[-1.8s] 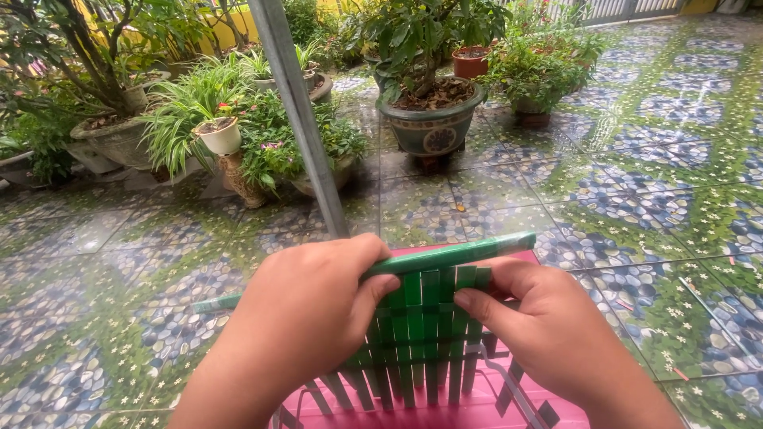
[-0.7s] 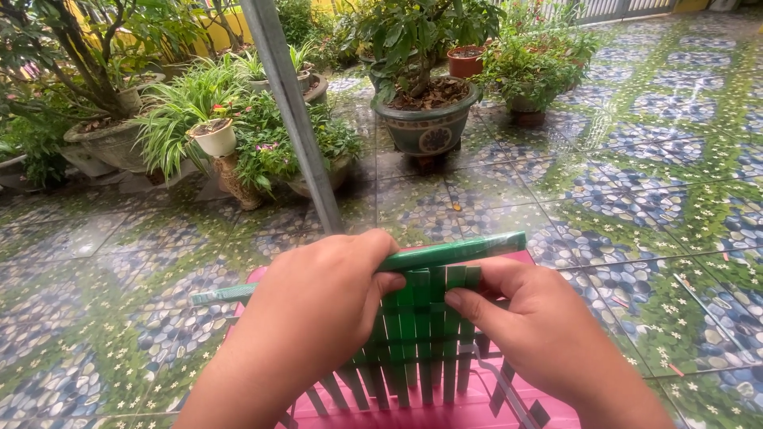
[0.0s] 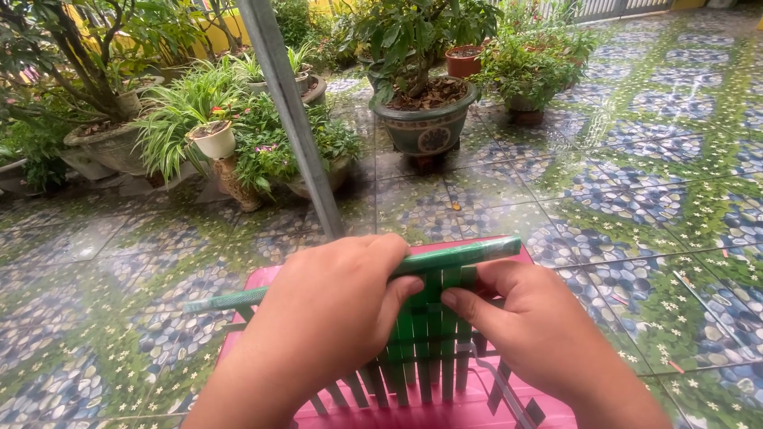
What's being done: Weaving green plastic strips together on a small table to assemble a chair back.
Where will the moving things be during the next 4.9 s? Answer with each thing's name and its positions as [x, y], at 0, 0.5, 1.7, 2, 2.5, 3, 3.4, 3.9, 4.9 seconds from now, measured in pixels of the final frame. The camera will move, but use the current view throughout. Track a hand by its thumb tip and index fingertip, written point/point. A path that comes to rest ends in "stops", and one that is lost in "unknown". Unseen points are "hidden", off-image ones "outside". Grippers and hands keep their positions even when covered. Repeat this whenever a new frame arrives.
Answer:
woven green plastic strip panel: [403, 331] [402, 331] [400, 333] [401, 332] [402, 331] [399, 333] [401, 336] [404, 341] [409, 358]
left hand: [413, 283]/[385, 282] [413, 283]/[377, 278] [412, 282]/[381, 272] [412, 282]/[383, 268] [414, 285]/[390, 274] [413, 288]/[379, 286] [411, 289]/[392, 280] [417, 287]/[398, 282] [450, 291]/[407, 285]
right hand: [450, 296]/[447, 316] [449, 294]/[432, 292] [447, 293]/[429, 287] [447, 292]/[427, 280] [447, 293]/[426, 282] [471, 259]/[463, 257] [489, 256]/[482, 226] [486, 251]/[476, 242] [486, 258]/[474, 247]

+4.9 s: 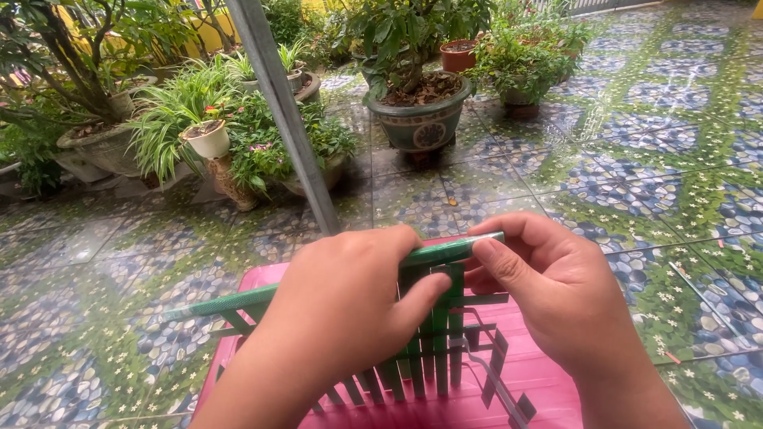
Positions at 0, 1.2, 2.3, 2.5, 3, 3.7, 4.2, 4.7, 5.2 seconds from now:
woven green plastic strip panel: [403, 350] [400, 336] [404, 337] [400, 335] [400, 336] [410, 342] [415, 351] [422, 358] [424, 355]
left hand: [443, 282]/[401, 278] [432, 275]/[394, 273] [430, 280]/[394, 275] [429, 281]/[395, 280] [426, 285]/[399, 277] [451, 279]/[421, 274] stops
right hand: [479, 248]/[467, 238] [476, 242]/[470, 232] [475, 256]/[467, 246] [476, 255]/[468, 245] [476, 256]/[465, 247] [475, 257]/[466, 244] [477, 260]/[463, 250] stops

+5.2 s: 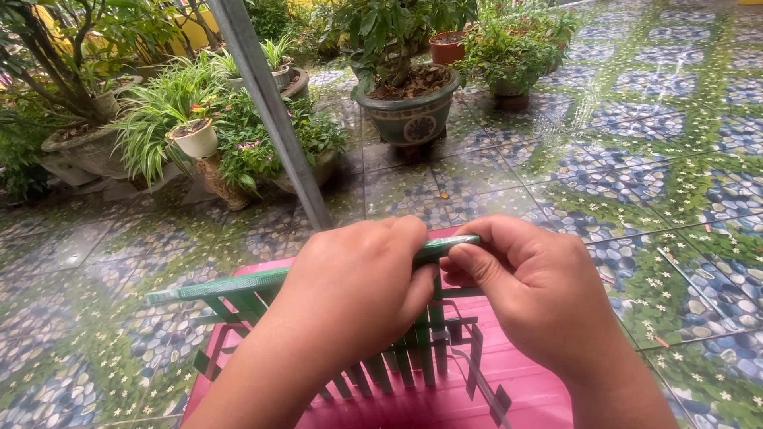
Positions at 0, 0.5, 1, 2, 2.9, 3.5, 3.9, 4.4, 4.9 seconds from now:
woven green plastic strip panel: [401, 348] [402, 347] [403, 350] [346, 315] [319, 319] [317, 321] [322, 321] [334, 322] [334, 319]
left hand: [429, 270]/[402, 266] [428, 271]/[403, 267] [428, 269]/[401, 266] [163, 284]/[178, 261] [184, 290]/[214, 285] [177, 288]/[209, 286] [180, 291]/[209, 281] [219, 312]/[244, 308] [218, 308]/[247, 305]
right hand: [455, 254]/[442, 244] [455, 253]/[445, 250] [464, 253]/[450, 249] [472, 245]/[466, 237] [466, 235]/[458, 238] [461, 239]/[452, 242] [465, 237]/[456, 238] [471, 259]/[457, 256] [460, 256]/[464, 285]

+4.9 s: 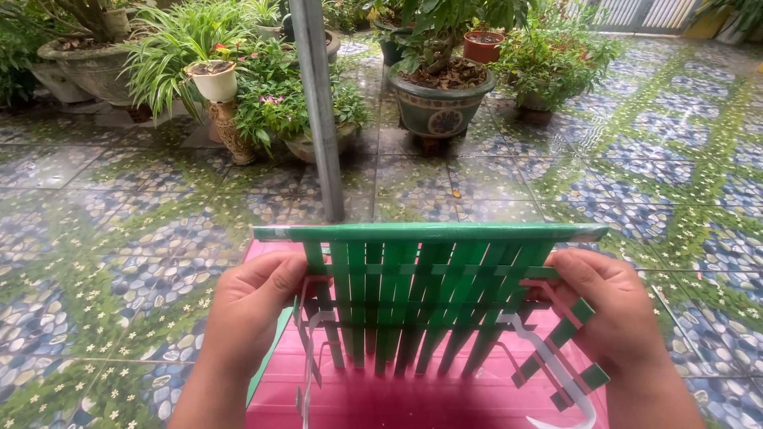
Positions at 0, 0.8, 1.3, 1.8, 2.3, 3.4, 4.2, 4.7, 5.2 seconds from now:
woven green plastic strip panel: [420, 296] [417, 295] [416, 291] [434, 301] [431, 253] [423, 370] [401, 353] [393, 349] [393, 349]
single green plastic strip: hidden hidden hidden hidden hidden [233, 364] [275, 317] [273, 323] [265, 313]
left hand: [303, 262]/[326, 264] [305, 277]/[328, 271] [324, 281]/[342, 289] [321, 309]/[320, 296] [352, 302]/[362, 294] [335, 407]/[348, 428] [275, 334]/[262, 324] [274, 330]/[266, 319] [265, 319]/[265, 315]
right hand: [558, 256]/[555, 286] [581, 262]/[535, 267] [530, 248]/[514, 266] [614, 284]/[546, 269] [525, 273]/[506, 246] [500, 303]/[497, 307] [496, 335]/[492, 332] [495, 327]/[490, 317] [500, 318]/[490, 311]

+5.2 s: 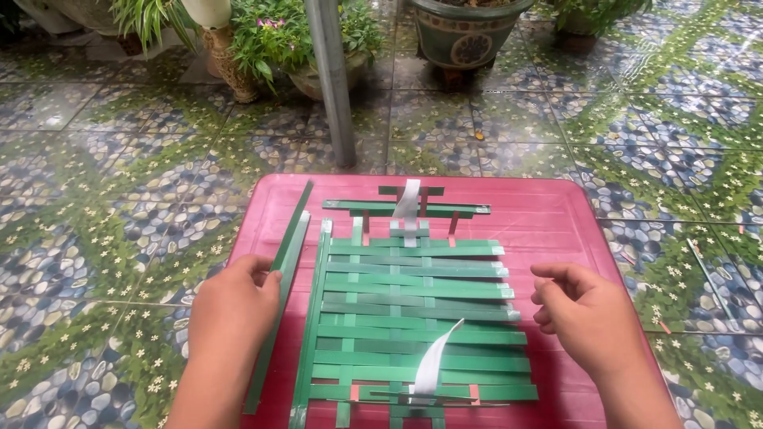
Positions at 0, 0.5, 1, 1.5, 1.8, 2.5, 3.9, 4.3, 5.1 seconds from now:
woven green plastic strip panel: [411, 316] [411, 316] [411, 316] [411, 316] [411, 316] [419, 314] [453, 319] [429, 301] [412, 296]
single green plastic strip: [275, 272] [390, 300] [533, 334] [633, 308] [618, 298] [560, 304] [585, 304] [605, 349] [580, 358]
left hand: [276, 277]/[277, 272] [385, 314]/[387, 301] [503, 395]/[497, 371] [537, 412]/[540, 394] outside outside/[510, 391] [436, 292]/[435, 300] [440, 330]/[447, 325] [437, 388]/[479, 355]
right hand: [544, 283]/[532, 274] [517, 299]/[502, 278] [515, 349]/[500, 349] [628, 281]/[623, 288] [612, 277]/[613, 286] [542, 304]/[547, 321] [565, 316]/[557, 328] [576, 347]/[563, 350] [548, 361]/[535, 350]

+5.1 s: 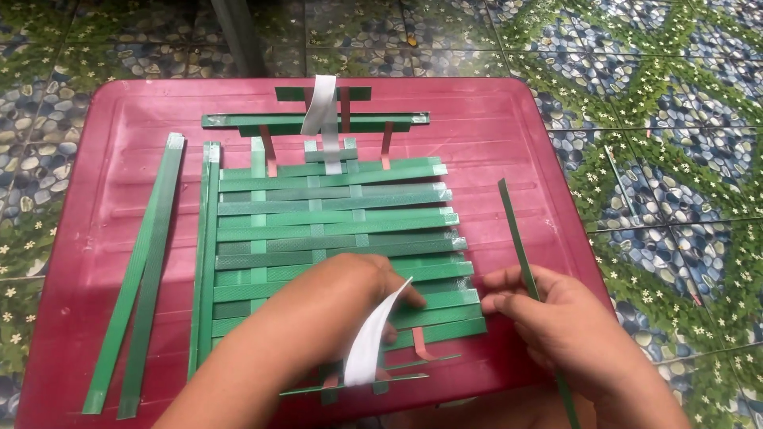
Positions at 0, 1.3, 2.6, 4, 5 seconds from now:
woven green plastic strip panel: [331, 244] [315, 260] [311, 278] stops
single green plastic strip: [535, 298] [502, 311] [499, 302] [482, 317] [479, 299]
left hand: [368, 360]/[419, 308] [477, 422]/[461, 391] [447, 346]/[443, 365] unknown
right hand: [495, 299]/[481, 287] [455, 315]/[463, 295] [511, 277]/[496, 289] [491, 284]/[499, 311] [484, 283]/[491, 305]

